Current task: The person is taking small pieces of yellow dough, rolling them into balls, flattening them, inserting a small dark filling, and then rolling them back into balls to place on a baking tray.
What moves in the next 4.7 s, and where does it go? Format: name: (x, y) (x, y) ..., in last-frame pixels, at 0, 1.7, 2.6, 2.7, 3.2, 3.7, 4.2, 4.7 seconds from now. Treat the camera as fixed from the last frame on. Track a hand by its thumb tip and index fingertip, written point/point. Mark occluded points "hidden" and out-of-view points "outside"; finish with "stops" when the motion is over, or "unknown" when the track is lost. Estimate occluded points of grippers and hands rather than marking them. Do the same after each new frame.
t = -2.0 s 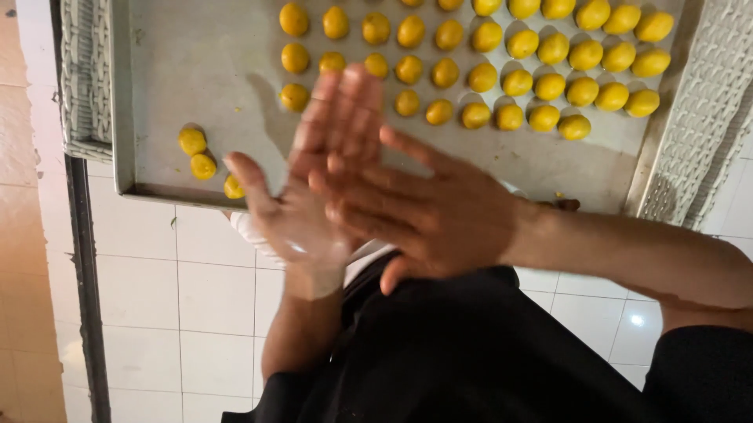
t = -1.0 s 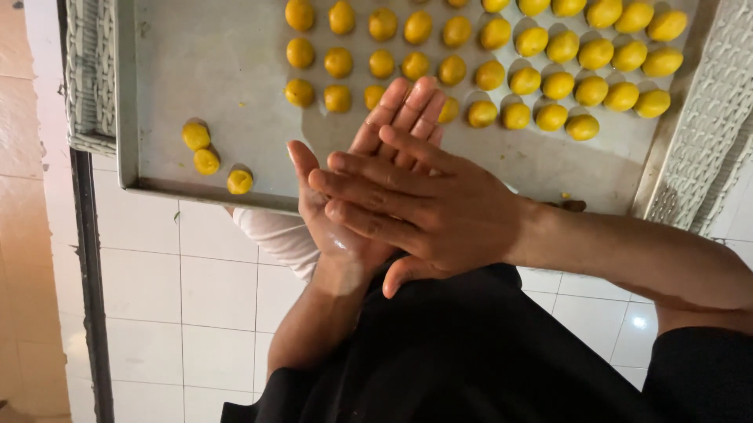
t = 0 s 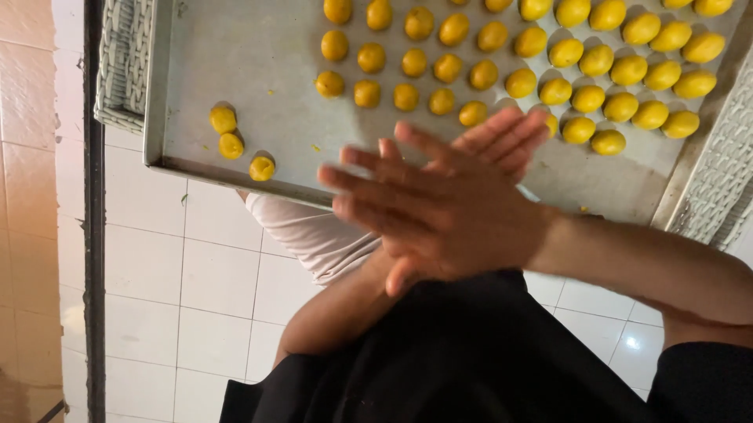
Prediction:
left hand: (332, 196)/(364, 103) (377, 164)/(357, 145) (280, 128)/(383, 71) (264, 134)/(363, 68) (228, 123)/(336, 38) (258, 128)/(379, 50) (301, 116)/(433, 54) (294, 128)/(411, 65)
right hand: (382, 294)/(334, 192) (385, 303)/(326, 201) (387, 275)/(344, 187) (400, 279)/(354, 187) (399, 306)/(356, 211) (395, 305)/(351, 218) (393, 280)/(357, 194) (405, 256)/(372, 170)

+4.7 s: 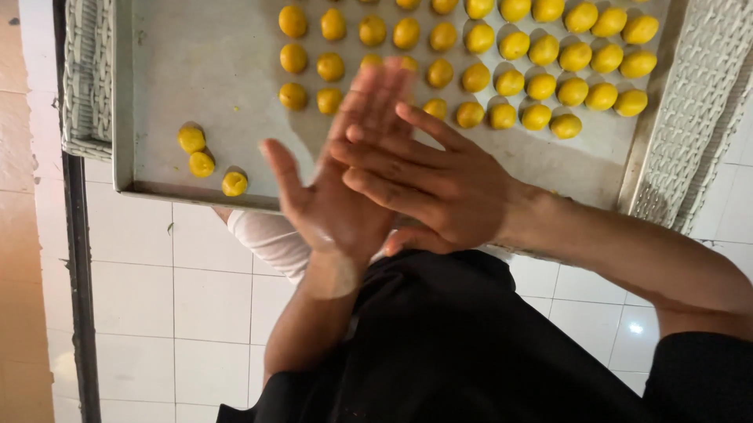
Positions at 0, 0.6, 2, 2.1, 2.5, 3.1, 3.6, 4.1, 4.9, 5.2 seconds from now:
smooth yellow dough ball: hidden (389, 171) (533, 194) (537, 194) (540, 191) (602, 155) (587, 141) (587, 132) (592, 146) (592, 146)
left hand: (261, 147)/(369, 77) (320, 123)/(411, 95) (519, 214)/(513, 180) (517, 211)/(511, 175) (520, 201)/(517, 181) (500, 187)/(505, 178) (493, 184)/(499, 177) (483, 180)/(492, 175) (316, 107)/(320, 101) (218, 139)/(205, 123)
right hand: (380, 261)/(340, 180) (417, 203)/(406, 106) (527, 220)/(572, 187) (532, 218)/(579, 191) (538, 214)/(581, 188) (594, 162)/(625, 142) (591, 160)/(623, 124) (583, 143)/(602, 124) (582, 158)/(607, 129) (630, 182)/(671, 173)

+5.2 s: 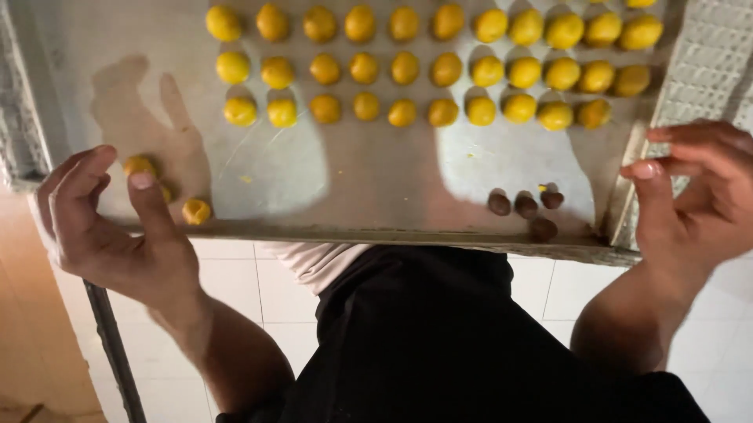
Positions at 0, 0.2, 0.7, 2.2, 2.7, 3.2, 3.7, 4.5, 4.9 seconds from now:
yellow dough piece: (165, 193) (165, 193) (165, 193) (332, 255) (337, 273) (341, 271) (338, 269) (330, 270) (336, 265)
left hand: (142, 168)/(120, 155) (155, 199)/(112, 186) (155, 215)/(116, 210) (224, 230)/(321, 162) (238, 259)/(359, 242) (237, 243)/(366, 233) (241, 249)/(369, 237) (225, 243)/(350, 229) (228, 247)/(348, 224)
right hand: (634, 154)/(681, 145) (559, 178)/(581, 173) (333, 251)/(331, 242) (347, 267)/(348, 229) (356, 276)/(369, 179) (353, 275)/(358, 189) (356, 262)/(347, 201) (343, 260)/(334, 208) (356, 247)/(352, 197)

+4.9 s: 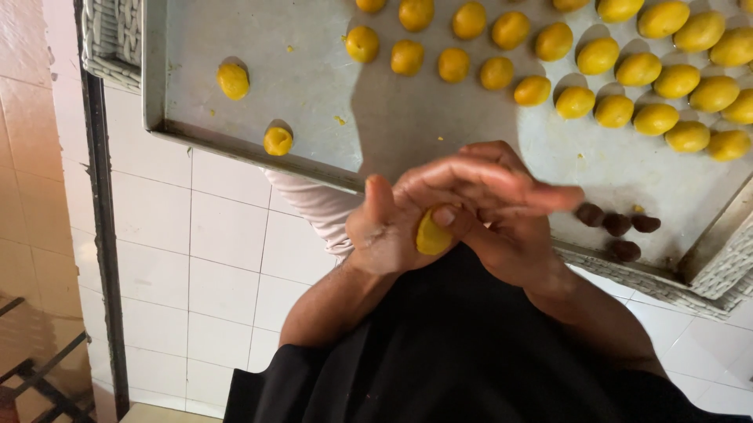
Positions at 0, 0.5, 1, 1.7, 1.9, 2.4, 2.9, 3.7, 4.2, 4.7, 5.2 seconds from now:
yellow dough piece: (434, 231) (442, 226) (441, 226) (444, 229) (451, 232) (457, 234) (456, 233) (463, 231) (465, 226) (476, 246) (480, 255)
left hand: (363, 177)/(513, 186) (328, 214)/(498, 180) (327, 215)/(491, 178) (340, 219)/(508, 186) (347, 244)/(522, 202) (340, 241)/(536, 207) (340, 224)/(517, 192) (402, 169)/(528, 176) (449, 131)/(559, 138) (475, 146)/(579, 183) (485, 144)/(589, 188)
right hand: (449, 219)/(464, 165) (445, 235)/(442, 191) (447, 227)/(441, 191) (455, 230)/(457, 183) (443, 242)/(445, 192) (454, 237)/(450, 188) (448, 239)/(460, 180) (454, 229)/(572, 141) (476, 234)/(594, 131) (445, 235)/(501, 100) (457, 228)/(511, 90)

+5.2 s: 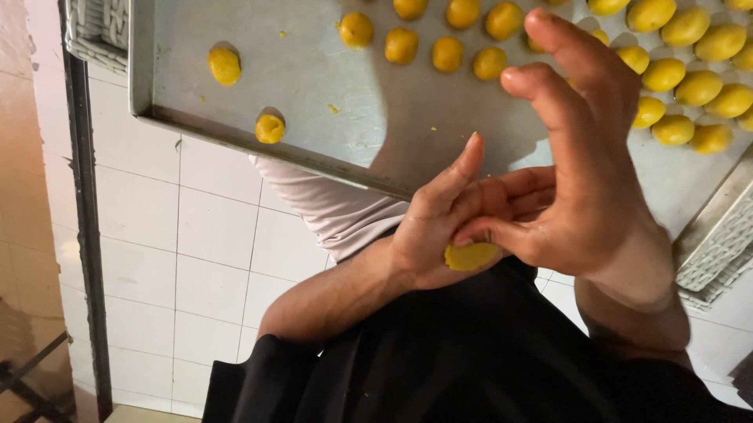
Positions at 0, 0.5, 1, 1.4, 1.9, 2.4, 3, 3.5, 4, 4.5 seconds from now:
yellow dough piece: (472, 250) (474, 249) (463, 234) (470, 247) (471, 235) (483, 256) (488, 230) (488, 206) (494, 222) (485, 226)
small dark filling ball: (585, 210) (585, 210) (585, 210) (585, 210) (585, 210) (585, 210) (585, 210) (573, 209) (530, 228) (509, 229)
left hand: (478, 138)/(580, 184) (474, 139)/(580, 187) (432, 130)/(565, 136) (414, 174)/(549, 127) (394, 183)/(549, 106) (424, 169)/(580, 156) (425, 146)/(572, 132) (427, 121)/(546, 96) (444, 132)/(579, 124) (435, 131)/(582, 133)
right hand: (450, 223)/(505, 82) (444, 208)/(506, 82) (450, 241)/(551, 87) (443, 220)/(528, 97) (440, 257)/(523, 104) (460, 261)/(554, 98) (608, 240)/outside (554, 231)/(575, 194) (503, 237)/(546, 231) (494, 240)/(524, 235)

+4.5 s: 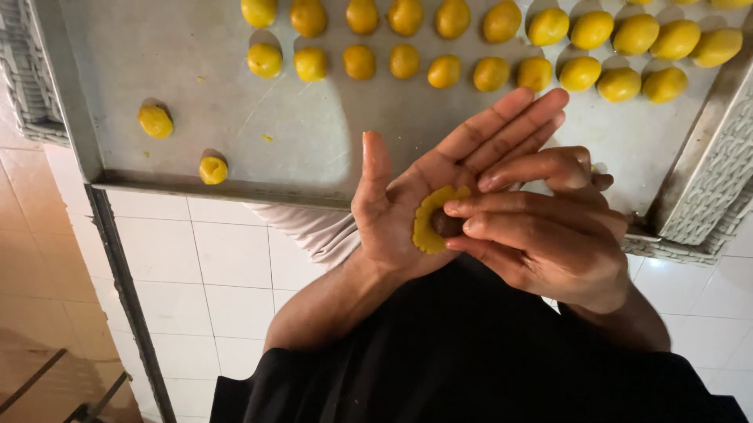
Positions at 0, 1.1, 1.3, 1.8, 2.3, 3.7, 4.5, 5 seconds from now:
yellow dough piece: (438, 220) (431, 212) (427, 211) (421, 207) (418, 197) (440, 168) (500, 154) (490, 155)
small dark filling ball: (447, 222) (437, 214) (434, 213) (426, 207) hidden (431, 165) (485, 157) (477, 156)
left hand: (365, 136)/(523, 103) (363, 132)/(483, 89) (361, 137)/(462, 100) (355, 145)/(432, 109) (350, 144)/(429, 109) (403, 164)/(426, 102) (489, 175)/(478, 128) (478, 175)/(469, 135)
right hand: (445, 233)/(468, 225) (433, 257)/(456, 237) (438, 242)/(446, 236) (436, 235)/(426, 222) (432, 218)/(426, 208) (440, 194)/(445, 142) (505, 182)/(503, 126) (510, 172)/(551, 143)

